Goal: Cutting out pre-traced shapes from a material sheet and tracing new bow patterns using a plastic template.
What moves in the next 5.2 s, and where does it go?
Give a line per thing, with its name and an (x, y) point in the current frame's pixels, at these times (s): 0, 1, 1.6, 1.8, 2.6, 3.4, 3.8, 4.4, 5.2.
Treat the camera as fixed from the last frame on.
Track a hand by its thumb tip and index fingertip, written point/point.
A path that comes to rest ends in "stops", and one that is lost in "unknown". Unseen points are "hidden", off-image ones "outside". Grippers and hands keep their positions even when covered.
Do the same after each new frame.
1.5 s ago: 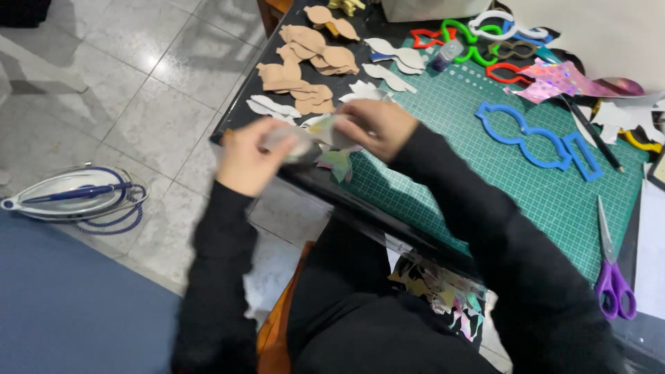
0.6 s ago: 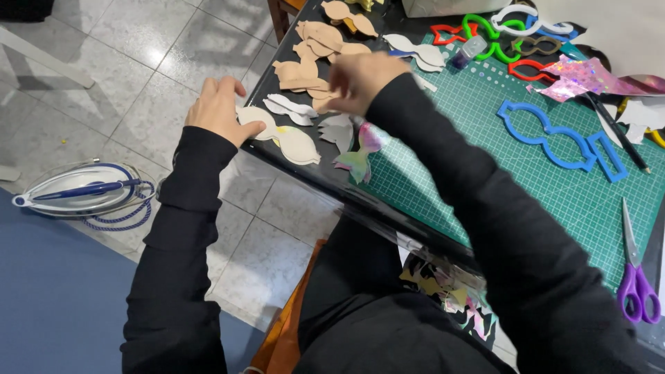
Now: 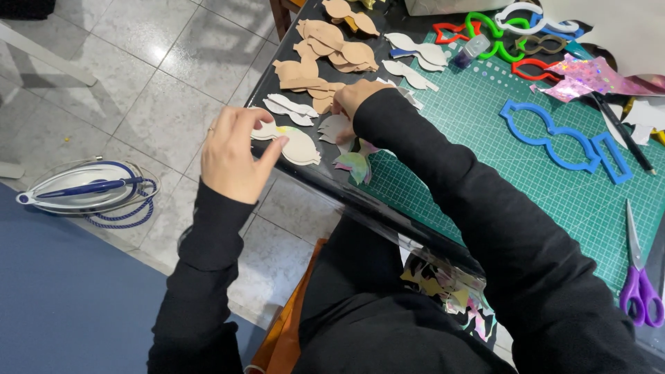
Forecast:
pink and blue mermaid tail cutout: hidden hidden hidden hidden hidden hidden (458, 195) (452, 199) (462, 214)
left hand: (284, 141)/(269, 124) (337, 177)/(368, 179) (452, 217)/(457, 225) (462, 223)/(469, 226) (460, 212)/(469, 215) (460, 211)/(471, 211) (434, 196)/(443, 192) (441, 206)/(451, 196) (457, 217)/(454, 204)
right hand: (335, 144)/(339, 113) (370, 148)/(373, 142) (479, 247)/(501, 222) (474, 230)/(492, 210) (497, 237)/(506, 233) (472, 224)/(485, 214) (486, 240)/(497, 235) (459, 212)/(473, 199) (481, 243)/(485, 242)

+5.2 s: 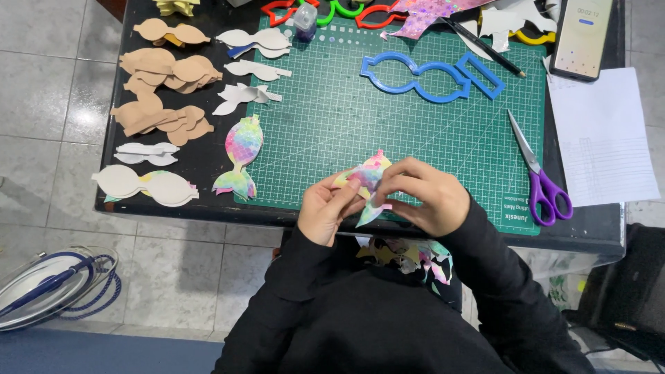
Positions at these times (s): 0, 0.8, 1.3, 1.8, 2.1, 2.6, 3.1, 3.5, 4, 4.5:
pale green-blue mermaid tail cutout: (372, 212) (423, 166) (409, 128) stops
pink and blue mermaid tail cutout: (365, 177) (357, 176) (366, 182) (369, 177) (386, 156) (358, 129) (353, 132) (359, 129) (359, 129) (351, 128)
yellow-green mermaid tail cutout: hidden (342, 185) (351, 189) (362, 188) (352, 174) (344, 188) (364, 184) (375, 167) (364, 167) (298, 137)
left hand: (358, 182)/(357, 170) (348, 180)/(349, 167) (357, 187)/(356, 172) (351, 182)/(360, 170) (339, 178)/(357, 161) (332, 193)/(343, 189) (351, 191)/(360, 190) (365, 182)/(354, 183) (361, 174)/(352, 165) (292, 144)/(286, 136)
right hand: (379, 200)/(377, 199) (428, 167)/(424, 158) (403, 134)/(409, 109) (380, 176)/(386, 158) (399, 156)/(403, 141) (364, 126)/(365, 107) (357, 139)/(359, 126) (375, 164)/(374, 144) (396, 119)/(398, 105) (351, 141)/(355, 116)

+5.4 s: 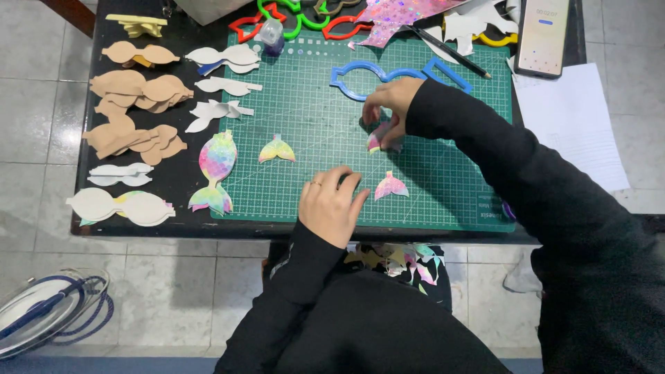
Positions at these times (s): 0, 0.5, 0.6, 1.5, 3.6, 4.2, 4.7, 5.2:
pink and blue mermaid tail cutout: (382, 137) (383, 138) (398, 162) (388, 189) (191, 174) stops
cream material sheet: hidden hidden hidden outside hidden hidden (510, 196) (471, 177)
left hand: (369, 190)/(358, 177) (380, 195)/(367, 176) (381, 199)/(368, 175) (383, 205)/(366, 188) (294, 283)/(291, 277) (308, 210)/(304, 207) (360, 199)/(355, 148) (352, 191)/(326, 210)
right hand: (378, 147)/(367, 121) (381, 154)/(384, 130) (395, 176)/(389, 152) (396, 200)/(388, 180) unknown

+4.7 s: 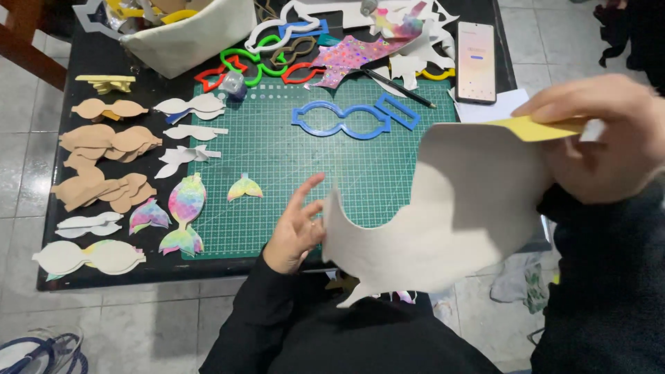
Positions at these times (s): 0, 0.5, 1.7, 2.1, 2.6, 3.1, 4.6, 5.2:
cream material sheet: (457, 213) (428, 197) (420, 190) stops
blue plastic bow template: (341, 121) (341, 121) (348, 116) (349, 117) (347, 153) (349, 200) stops
left hand: (320, 225)/(317, 178) (319, 218)/(295, 238) (346, 246)/(330, 213) (341, 231)/(333, 202) (326, 223)/(293, 195) (346, 235)/(315, 182) (340, 227)/(310, 180) (340, 224)/(316, 183)
right hand: (530, 115)/(534, 115) (456, 126)/(457, 118) (385, 136)/(384, 112) (389, 136)/(393, 112) (400, 161)/(407, 144) (395, 207)/(406, 193) stops

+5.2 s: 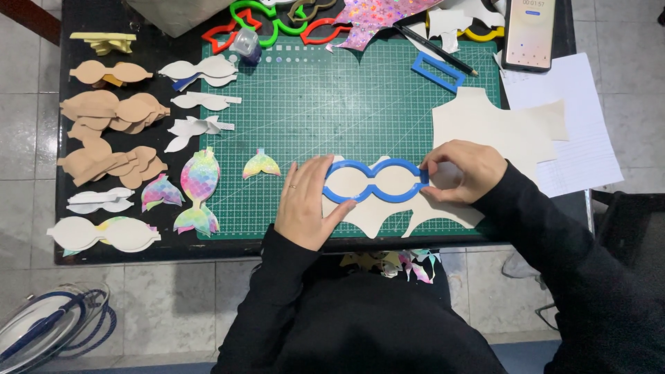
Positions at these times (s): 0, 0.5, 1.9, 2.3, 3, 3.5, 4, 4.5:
black pencil: (437, 51) (437, 51) (430, 45) (446, 49) (398, 173) (381, 181) (376, 182) (390, 173)
right hand: (421, 189)/(431, 172) (420, 188)/(431, 172) (448, 61)/(460, 56) (479, 57)/(498, 59) (352, 179)/(369, 173) (338, 182)/(351, 179) (332, 184)/(346, 187) (346, 183)/(360, 178)

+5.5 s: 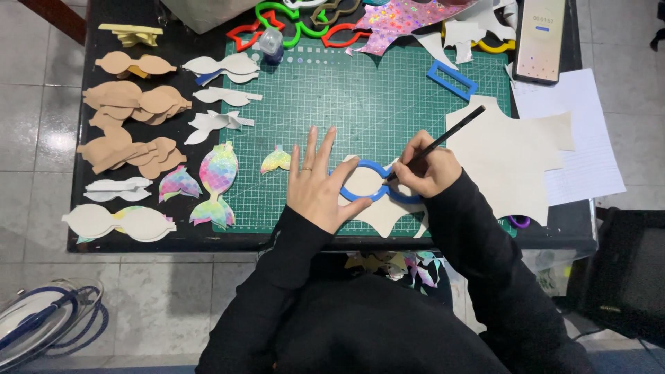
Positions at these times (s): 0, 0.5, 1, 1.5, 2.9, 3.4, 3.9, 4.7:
black pencil: (434, 144) (441, 143) (412, 174) (404, 177) (453, 184) (466, 187) (483, 206) (469, 198)
right hand: (395, 166)/(407, 161) (401, 165)/(413, 161) (364, 179)/(380, 173) (357, 180)/(372, 176) (403, 179)/(420, 181) (417, 171)/(433, 176) (435, 185)/(448, 190) (420, 187)/(437, 191)

